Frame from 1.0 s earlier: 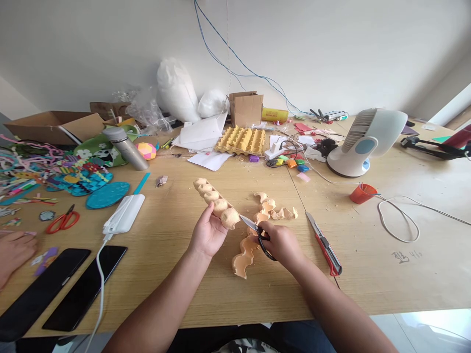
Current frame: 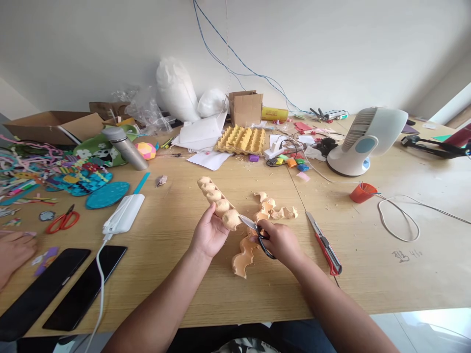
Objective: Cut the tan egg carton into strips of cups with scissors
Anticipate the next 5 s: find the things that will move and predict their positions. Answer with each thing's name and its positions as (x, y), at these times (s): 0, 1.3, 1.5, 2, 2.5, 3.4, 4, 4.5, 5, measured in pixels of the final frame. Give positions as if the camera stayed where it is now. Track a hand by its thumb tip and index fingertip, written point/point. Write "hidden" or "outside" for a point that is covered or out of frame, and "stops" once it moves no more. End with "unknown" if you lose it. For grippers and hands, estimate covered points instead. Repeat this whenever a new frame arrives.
tan egg carton strip of five cups: (219, 202) (224, 206) (223, 206) (223, 204) (222, 196) (216, 188) (220, 188) stops
left hand: (216, 203)/(217, 199) (223, 208)/(225, 205) (223, 208)/(224, 205) (221, 207)/(222, 203) (225, 206)/(227, 200) (225, 208)/(221, 194) (232, 214)/(225, 197) stops
right hand: (254, 236)/(258, 232) (249, 237)/(252, 228) (249, 237)/(253, 229) (252, 230)/(260, 233) (252, 230)/(256, 222) (249, 242)/(249, 237) (249, 240)/(255, 241) (248, 238)/(258, 242) (249, 238)/(256, 238)

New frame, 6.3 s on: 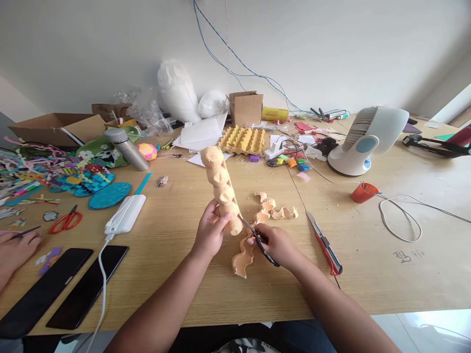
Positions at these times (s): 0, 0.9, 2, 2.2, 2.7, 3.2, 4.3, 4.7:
tan egg carton strip of five cups: (222, 189) (222, 189) (226, 197) (225, 197) (225, 198) (227, 198) (243, 214) (247, 221)
black-handled scissors: (256, 236) (256, 236) (257, 232) (256, 231) (257, 232) (261, 232) (266, 251) (263, 254)
left hand: (231, 211)/(228, 198) (231, 212)/(226, 196) (228, 210)/(232, 203) (228, 210)/(232, 203) (227, 210)/(233, 206) (225, 208)/(230, 204) (237, 226)/(243, 209) (244, 237)/(250, 216)
right hand: (248, 240)/(257, 242) (247, 240)/(254, 240) (249, 237)/(252, 231) (249, 237)/(252, 231) (247, 237)/(251, 231) (249, 235)/(259, 237) (255, 258)/(264, 257) (254, 262)/(262, 263)

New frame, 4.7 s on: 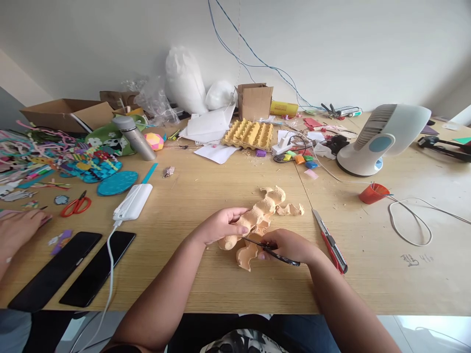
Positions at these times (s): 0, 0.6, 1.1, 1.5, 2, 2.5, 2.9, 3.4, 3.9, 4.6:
tan egg carton strip of five cups: (254, 216) (258, 222) (267, 206) (265, 208) (259, 204) (272, 209) (248, 198) (257, 212) (257, 217) (257, 218)
black-handled scissors: (268, 249) (267, 251) (272, 236) (269, 236) (266, 234) (283, 253) (290, 220) (278, 223) stops
left hand: (251, 230)/(256, 211) (250, 238)/(256, 213) (236, 210)/(242, 195) (237, 204)/(244, 199) (242, 209)/(249, 200) (262, 235)/(262, 207) (249, 220)/(242, 200) (264, 233)/(263, 212) (264, 232)/(262, 217) (267, 234)/(263, 220)
right hand: (259, 257)/(266, 257) (258, 260)/(267, 259) (255, 237)/(268, 240) (254, 233)/(263, 243) (268, 233)/(259, 244) (298, 251)/(276, 269) (282, 224)/(274, 221) (264, 223)/(269, 219) (266, 221)/(270, 216) (273, 224)/(271, 216)

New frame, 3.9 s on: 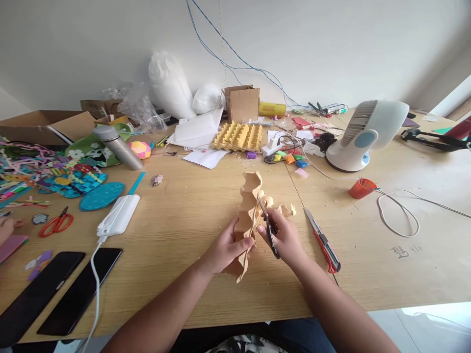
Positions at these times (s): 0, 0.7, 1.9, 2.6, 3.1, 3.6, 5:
tan egg carton strip of five cups: (247, 222) (247, 223) (249, 227) (235, 253) (235, 251) (231, 255) (231, 256)
black-handled scissors: (268, 225) (266, 223) (269, 223) (254, 236) stops
left hand: (253, 237)/(252, 221) (257, 238)/(254, 224) (257, 240)/(256, 227) (229, 214)/(239, 205) (230, 213)/(239, 207) stops
right hand: (256, 225)/(260, 219) (264, 228)/(261, 219) (262, 221)/(268, 228) (247, 240)/(247, 233) (250, 237)/(252, 230) (245, 242)/(247, 234) (249, 237)/(255, 235)

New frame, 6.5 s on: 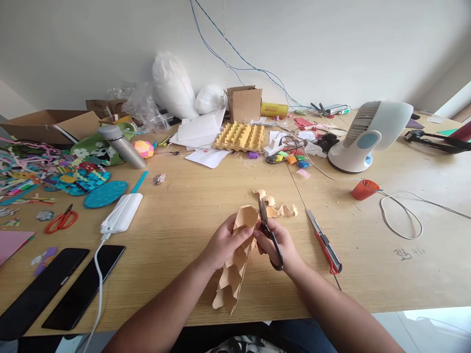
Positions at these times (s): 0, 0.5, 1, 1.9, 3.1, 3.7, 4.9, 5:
tan egg carton strip of five cups: (235, 258) (237, 259) (235, 251) (228, 241) (228, 235) stops
black-handled scissors: (267, 229) (265, 234) (281, 216) (261, 233) (250, 237) stops
left hand: (253, 227)/(256, 221) (248, 224)/(252, 215) (233, 213)/(237, 212) (230, 215)/(232, 209) (230, 210)/(239, 206) (228, 207)/(233, 201) stops
right hand: (248, 233)/(256, 233) (260, 233)/(258, 232) (275, 213)/(273, 214) (249, 234)/(254, 232) (242, 245)/(247, 238) stops

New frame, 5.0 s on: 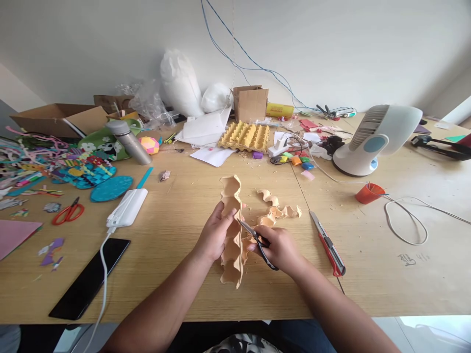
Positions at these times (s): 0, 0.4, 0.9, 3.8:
black-handled scissors: (257, 238) (257, 236) (264, 245) (277, 222)
right hand: (246, 243)/(252, 239) (247, 242)/(255, 238) (251, 253)/(252, 242) (261, 234)/(264, 224)

